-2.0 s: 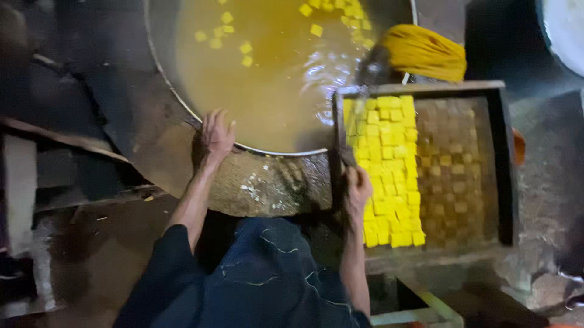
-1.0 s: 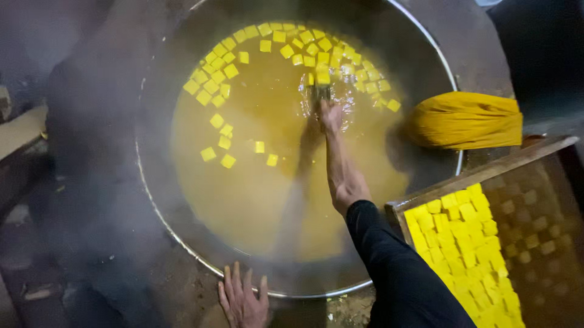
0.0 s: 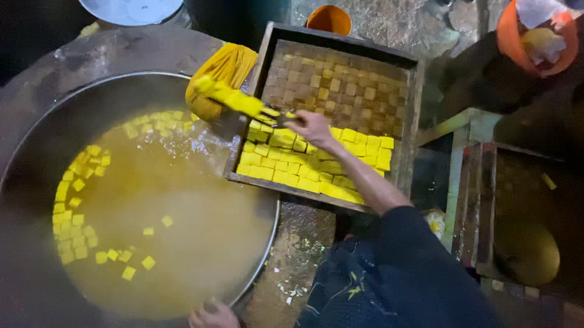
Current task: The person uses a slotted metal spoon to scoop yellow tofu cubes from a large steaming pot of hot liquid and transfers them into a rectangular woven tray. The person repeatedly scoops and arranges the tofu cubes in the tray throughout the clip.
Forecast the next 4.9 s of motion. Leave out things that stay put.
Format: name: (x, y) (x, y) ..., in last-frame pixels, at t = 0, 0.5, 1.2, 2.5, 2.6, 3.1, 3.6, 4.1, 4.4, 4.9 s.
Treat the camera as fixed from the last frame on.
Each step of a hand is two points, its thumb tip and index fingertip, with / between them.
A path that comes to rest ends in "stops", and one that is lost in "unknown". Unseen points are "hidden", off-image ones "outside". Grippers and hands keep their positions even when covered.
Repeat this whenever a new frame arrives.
slotted metal spoon: (260, 110) (312, 98) (314, 109) (185, 165) (196, 154) (182, 182) (163, 225) (130, 204) (140, 168) (88, 204)
scoopful of yellow tofu cubes: (234, 99) (286, 89) (271, 95) stops
scoopful of yellow tofu cubes: hidden hidden hidden hidden hidden hidden (138, 232) (120, 200) (131, 167) (67, 204)
left hand: (211, 289)/(201, 294) (291, 168)/(280, 159) (287, 148)/(275, 137) (212, 283)/(194, 287) (217, 280)/(199, 286) (219, 274)/(202, 280) (219, 272)/(208, 280) (217, 277)/(204, 284) (223, 277)/(210, 284) (234, 280)/(220, 285)
right hand: (286, 125)/(293, 122) (333, 110)/(340, 104) (343, 130)/(347, 123) (188, 175)/(195, 179) (190, 162)/(197, 167) (201, 190)/(214, 184) (170, 229)/(185, 220) (149, 209)/(155, 204) (139, 170)/(157, 163) (108, 201)/(123, 198)

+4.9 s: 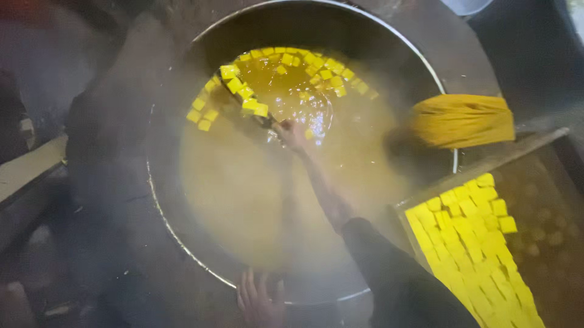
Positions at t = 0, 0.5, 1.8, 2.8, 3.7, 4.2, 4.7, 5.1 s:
slotted metal spoon: (255, 108) (349, 167) (566, 299) outside (560, 317) (579, 326) stops
scoopful of yellow tofu cubes: (242, 90) (333, 141) (513, 269) (525, 283) (533, 281) stops
left hand: (281, 283)/(265, 270) (266, 270)/(247, 257) (364, 311)/(360, 300) (527, 285)/(531, 263) (530, 282)/(533, 270) (412, 295)/(409, 316) (384, 292)/(396, 289) (381, 286)/(388, 312)
right hand: (271, 123)/(277, 128) (374, 192)/(372, 197) outside outside outside outside/(503, 308) outside/(430, 308) (430, 276)/(415, 301)

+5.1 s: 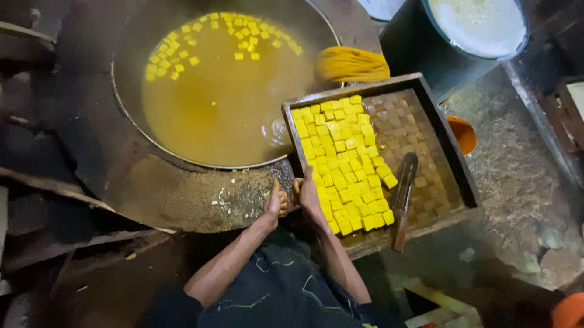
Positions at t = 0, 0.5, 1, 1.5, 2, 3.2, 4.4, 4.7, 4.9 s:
left hand: (276, 180)/(279, 201) (271, 178)/(273, 200) (290, 187)/(290, 201) (299, 216)/(299, 230) (312, 220)/(311, 225) (305, 247)/(303, 245) (292, 179)/(285, 195) (294, 186)/(288, 202) (294, 187)/(287, 203)
right hand: (310, 168)/(299, 190) (296, 180)/(293, 195) (389, 207)/(408, 206) (364, 212)/(372, 203) (358, 222)/(358, 222) (309, 247)/(310, 248) (311, 191)/(311, 205) (314, 180)/(313, 195) (321, 175)/(320, 193)

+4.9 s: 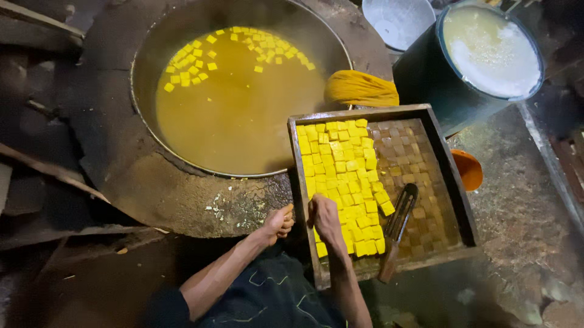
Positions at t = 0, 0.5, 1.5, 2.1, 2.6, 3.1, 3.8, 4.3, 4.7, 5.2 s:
slotted metal spoon: (398, 230) (398, 230) (404, 240) (406, 250) outside outside (281, 217) (261, 218) (271, 211) (284, 195)
scoopful of yellow tofu cubes: (381, 197) (381, 197) (381, 197) (369, 213) (377, 196) stops
left hand: (290, 204)/(281, 219) (291, 204)/(282, 219) (333, 205)/(326, 215) (388, 223)/(391, 211) unknown
right hand: (317, 195)/(314, 213) (321, 194)/(318, 211) (377, 261)/(395, 259) (374, 285)/(380, 292) outside outside (300, 248)/(305, 244) (283, 261)/(288, 262) (282, 258)/(288, 258) (281, 241)/(286, 243)

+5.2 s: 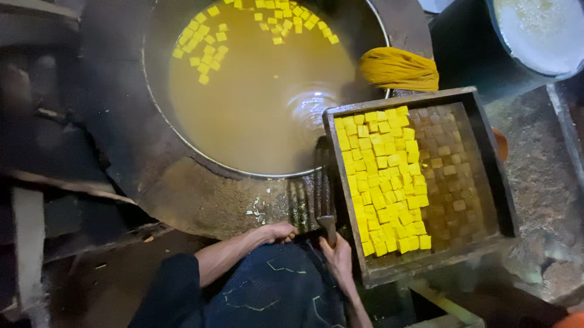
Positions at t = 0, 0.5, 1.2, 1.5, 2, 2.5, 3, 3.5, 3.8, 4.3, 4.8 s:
slotted metal spoon: (324, 196) (330, 188) (298, 46) (331, 73) (328, 41) (280, 53) (277, 96) (231, 95) (219, 44) (253, 42) (410, 169)
scoopful of yellow tofu cubes: hidden hidden hidden hidden hidden hidden hidden (215, 57) (214, 28) (250, 25) (411, 152)
left hand: (301, 231)/(298, 237) (300, 229)/(302, 234) (269, 185)/(257, 172) (268, 191)/(256, 183) (265, 190)/(256, 177) (266, 195)/(256, 185) (212, 164)/(194, 154) (215, 158)/(196, 150) (217, 160)/(198, 153) (218, 160)/(199, 153) (218, 163)/(211, 161)
right hand: (321, 239)/(324, 241) (325, 226)/(325, 226) (301, 89)/(310, 87) (332, 81)/(338, 87) (328, 52)/(336, 58) (284, 69)/(286, 63) (279, 109)/(284, 119) (230, 95)/(236, 114) (221, 55)/(230, 68) (271, 76)/(273, 85) (417, 202)/(411, 208)

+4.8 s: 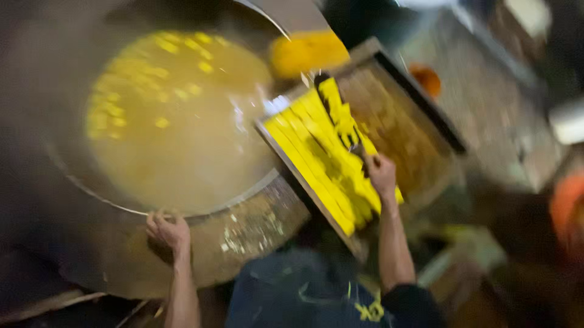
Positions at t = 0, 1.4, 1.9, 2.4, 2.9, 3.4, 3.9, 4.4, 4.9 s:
slotted metal spoon: (347, 129) (428, 244) (419, 251) (409, 258) (399, 266) (388, 274) (387, 261) (386, 249) (377, 252)
scoopful of yellow tofu cubes: (339, 114) (386, 182) (385, 167) (385, 162) (396, 179) (396, 175) (396, 167) stops
left hand: (175, 208)/(168, 209) (402, 197)/(412, 187) (409, 189)/(419, 181) (415, 165)/(418, 159) (380, 160)/(379, 159) (399, 169)/(402, 159) (407, 181)/(403, 174) (329, 256)/(322, 261) (326, 255)/(317, 260)
right hand: (366, 155)/(365, 162) (421, 267)/(416, 271) unknown

